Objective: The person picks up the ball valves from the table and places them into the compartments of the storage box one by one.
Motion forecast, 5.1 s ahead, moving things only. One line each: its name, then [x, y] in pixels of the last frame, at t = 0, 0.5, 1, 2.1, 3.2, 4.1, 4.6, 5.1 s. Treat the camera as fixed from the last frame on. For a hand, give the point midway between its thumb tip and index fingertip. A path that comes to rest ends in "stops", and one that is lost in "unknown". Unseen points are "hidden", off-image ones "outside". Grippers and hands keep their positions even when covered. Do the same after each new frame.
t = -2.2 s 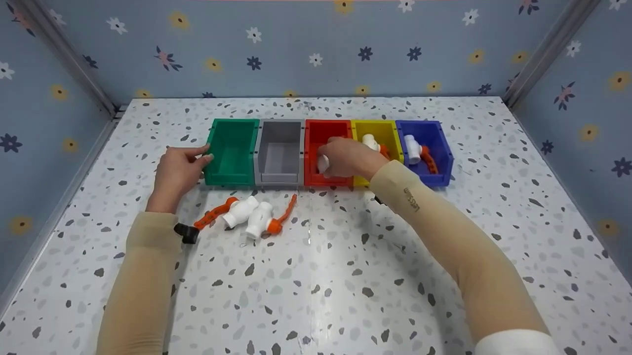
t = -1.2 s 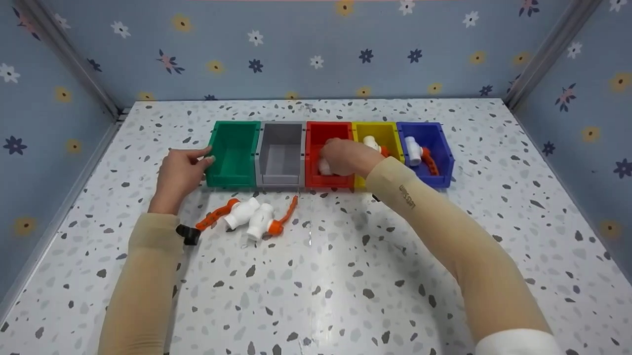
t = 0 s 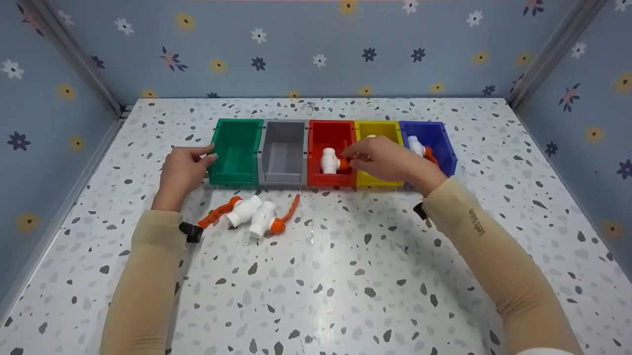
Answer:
left hand: [206, 145] [206, 145] [207, 145] [210, 146] [256, 189] [266, 227] [267, 228] [267, 220]
right hand: [339, 157] [379, 153] [434, 147] [442, 156] stops

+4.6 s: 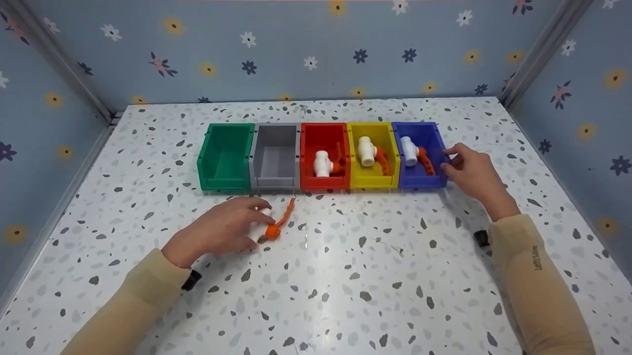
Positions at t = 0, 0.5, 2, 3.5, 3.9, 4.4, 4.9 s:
white ball valve with orange handle: [265, 225] [262, 216] [266, 176] [279, 165] [278, 166] stops
left hand: [259, 233] [260, 225] [266, 180] [279, 164] [278, 163] [273, 165] [264, 173]

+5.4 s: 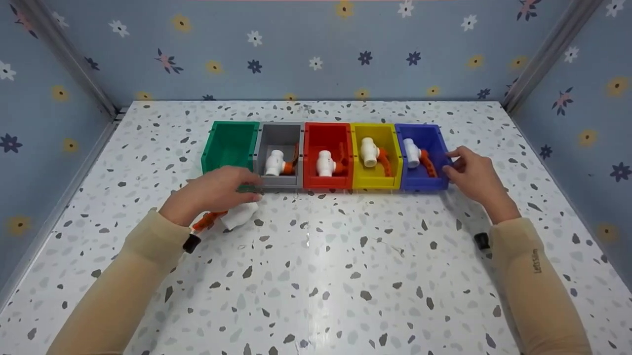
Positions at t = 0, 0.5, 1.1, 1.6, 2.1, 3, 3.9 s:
white ball valve with orange handle: [237, 214] [237, 214] [237, 214] [241, 210] [240, 208] [237, 174] [233, 143]
left hand: [254, 188] [245, 204] [246, 208] [245, 207] [244, 204] [239, 168] [235, 133]

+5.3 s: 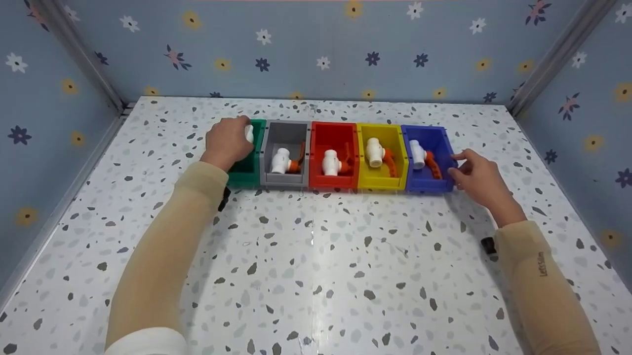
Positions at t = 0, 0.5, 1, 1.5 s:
left hand: [243, 128] [242, 129] [240, 143] [239, 149]

